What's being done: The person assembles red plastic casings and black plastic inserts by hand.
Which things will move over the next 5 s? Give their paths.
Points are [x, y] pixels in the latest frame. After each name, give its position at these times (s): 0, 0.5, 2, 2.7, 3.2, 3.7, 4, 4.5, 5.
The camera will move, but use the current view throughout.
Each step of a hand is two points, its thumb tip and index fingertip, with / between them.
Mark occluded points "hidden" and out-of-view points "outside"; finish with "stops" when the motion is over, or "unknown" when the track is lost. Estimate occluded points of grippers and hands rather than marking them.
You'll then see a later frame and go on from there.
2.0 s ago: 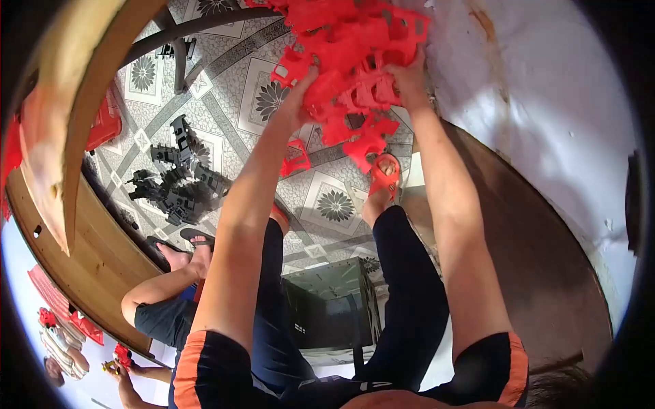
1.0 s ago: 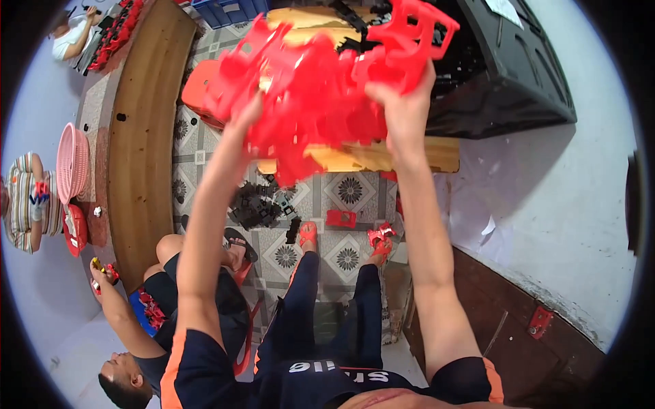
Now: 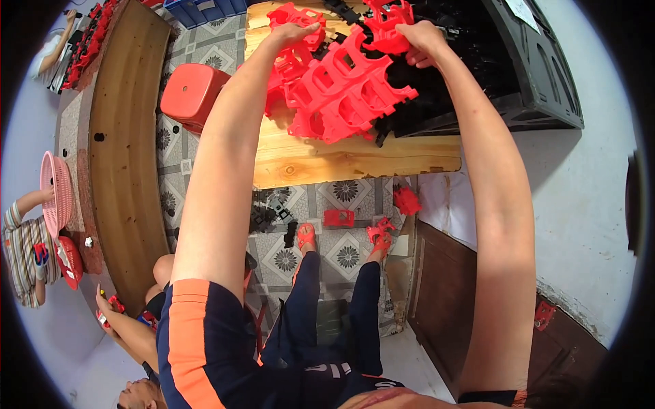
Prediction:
large bunch of red plastic casings: [343, 82] [328, 105] hidden hidden hidden [326, 120] stops
small bunch of red plastic casings: hidden hidden hidden [403, 200] [345, 258] [284, 315] [314, 212] [384, 66] [365, 49]
left hand: [322, 25]/[301, 25] [332, 155]/[283, 134] [357, 209]/[339, 203] [388, 202]/[390, 200] [333, 258]/[342, 257] [259, 327]/[281, 311] [252, 200]/[259, 178] [332, 56]/[324, 57] [281, 168]/[276, 158]
right hand: [395, 26]/[404, 41] [383, 30]/[401, 38] [384, 231]/[380, 220] [421, 198]/[420, 193] [360, 258]/[357, 251] [316, 325]/[313, 301] [355, 259]/[365, 226] [388, 77]/[390, 54] [371, 69]/[380, 54]

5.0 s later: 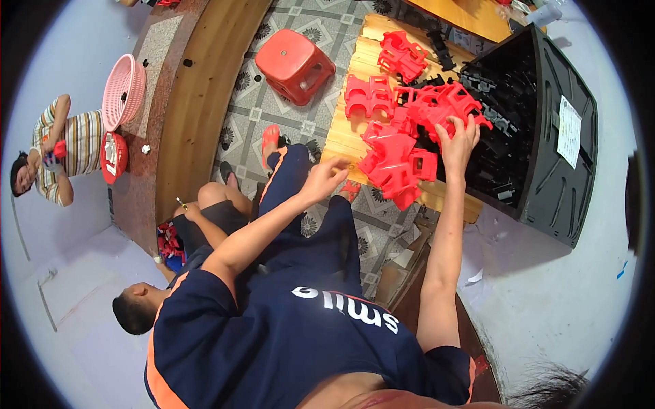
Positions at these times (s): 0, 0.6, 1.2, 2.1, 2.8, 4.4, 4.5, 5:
red plastic casing: hidden [345, 154] [254, 68] [303, 36] [355, 18] [329, 1] [329, 2] [335, 2]
black plastic insert: [440, 48] [440, 48] [440, 48] [440, 48] [445, 61] [335, 4] stops
left hand: [347, 170]/[346, 160] [348, 131]/[348, 135] [266, 62]/[276, 59] outside/[343, 20] [367, 4]/[383, 33] outside outside outside
right hand: [439, 127]/[451, 118] [343, 160]/[366, 162] [230, 78]/[241, 65] [322, 57]/[324, 48] [450, 69]/[458, 67] [322, 8]/[325, 5] [322, 8]/[326, 6] outside

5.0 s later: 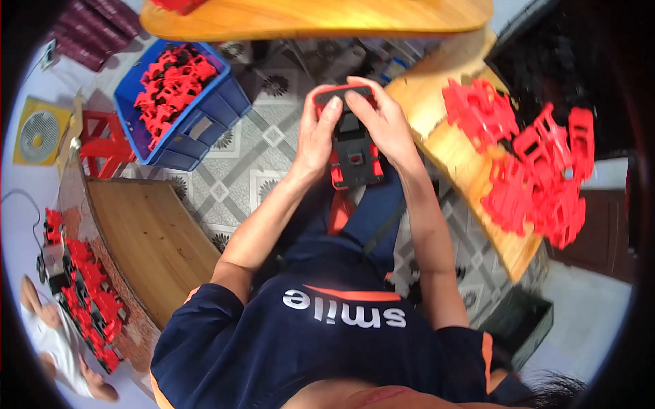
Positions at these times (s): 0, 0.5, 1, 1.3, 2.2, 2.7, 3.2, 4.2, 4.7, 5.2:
red plastic casing: [350, 138] [268, 103] [100, 53] [113, 43] hidden hidden hidden hidden hidden hidden
black plastic insert: [351, 138] [267, 101] [97, 50] [112, 41] hidden hidden hidden hidden hidden hidden
red plastic casing: hidden hidden [372, 115] [372, 115] [372, 115] [372, 115] [386, 112] [312, 136] [316, 132] [307, 130]
bunch of black plastic inserts: hidden hidden hidden hidden hidden [408, 102] [408, 102] [420, 104] [438, 102] [379, 96]
left hand: [335, 101]/[337, 91] [298, 132]/[225, 90] [87, 52]/[91, 54] [100, 47]/[107, 47] unknown
right hand: [355, 104]/[355, 83] [307, 126]/[296, 72] [205, 28]/outside [180, 12]/outside outside [369, 137]/[374, 124] [379, 127]/[388, 109] [413, 108]/[421, 109] [428, 102]/[433, 103] [385, 100]/[379, 86]

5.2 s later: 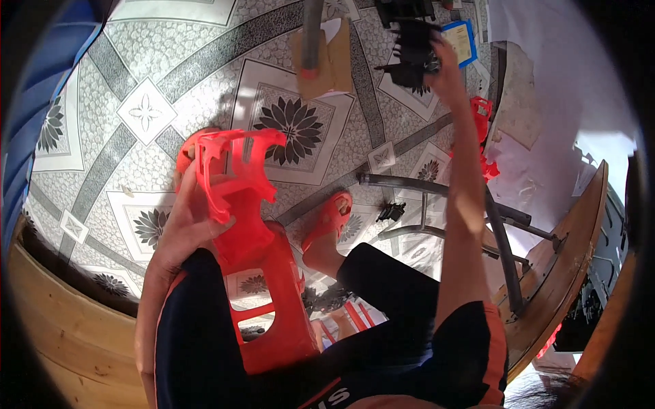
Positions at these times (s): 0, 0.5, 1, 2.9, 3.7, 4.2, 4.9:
red plastic casing: [235, 189] [154, 204] hidden outside outside outside outside
bunch of black plastic inserts: [411, 53] [395, 63] [358, 204] hidden hidden hidden hidden
left hand: [230, 221]/[211, 154] [170, 203]/[146, 150] unknown
right hand: [419, 70]/[428, 40] [409, 83]/[401, 52] [339, 238]/[379, 221] [519, 400]/[530, 390] outside outside outside

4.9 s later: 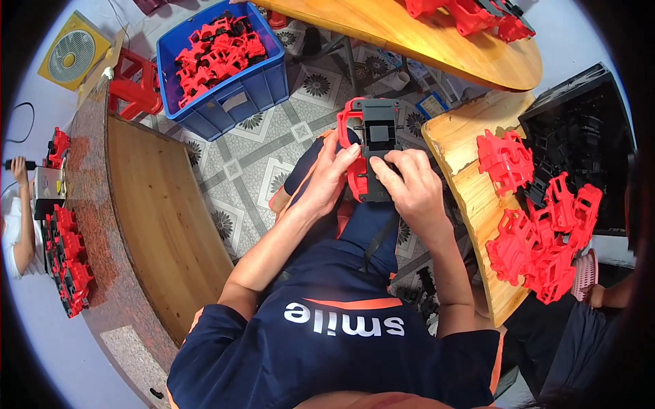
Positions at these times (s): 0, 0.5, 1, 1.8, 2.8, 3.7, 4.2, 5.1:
red plastic casing: [360, 148] [359, 152] [363, 158] [324, 110] [69, 150] hidden hidden hidden
black plastic insert: [380, 146] [374, 147] [371, 156] [334, 119] hidden hidden hidden hidden
red plastic casing: hidden hidden hidden hidden [517, 170] [526, 189] [521, 220] [447, 197]
left hand: [356, 144]/[351, 124] [362, 152]/[349, 126] [363, 152]/[352, 127] [336, 141]/[272, 96] [81, 134]/[77, 153] [481, 153]/[497, 136] [500, 138]/[503, 127] [429, 174]/[447, 186]
right hand: [388, 181]/[379, 159] [377, 186]/[373, 163] [374, 197]/[369, 175] [345, 160]/[350, 113] [424, 185]/[431, 177] [521, 206]/[529, 199] [532, 238]/[534, 224] [541, 183]/[554, 168]

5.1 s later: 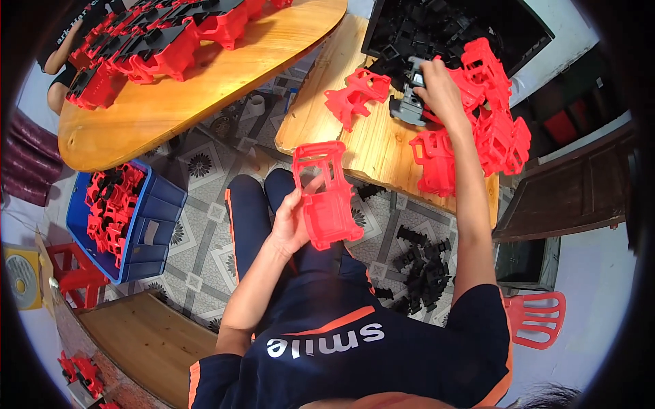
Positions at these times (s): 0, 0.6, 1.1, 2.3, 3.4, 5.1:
red plastic casing: [325, 194] [239, 220] [236, 209] [234, 226] [93, 378] hidden
black plastic insert: [412, 94] [291, 168] [294, 158] [236, 224] [85, 390] hidden
red plastic casing: [356, 96] [356, 96] [356, 96] [356, 96] [356, 96] [274, 197]
left hand: [296, 189]/[331, 175] [206, 225]/[264, 171] [216, 220]/[236, 183] [218, 209]/[195, 191] [102, 370]/[108, 382] [268, 214]/[253, 190]
right hand: [421, 88]/[420, 64] [347, 169]/[351, 148] [305, 180]/[300, 163] [234, 182]/[228, 160] [263, 220]/[258, 206] [362, 111]/[371, 119]

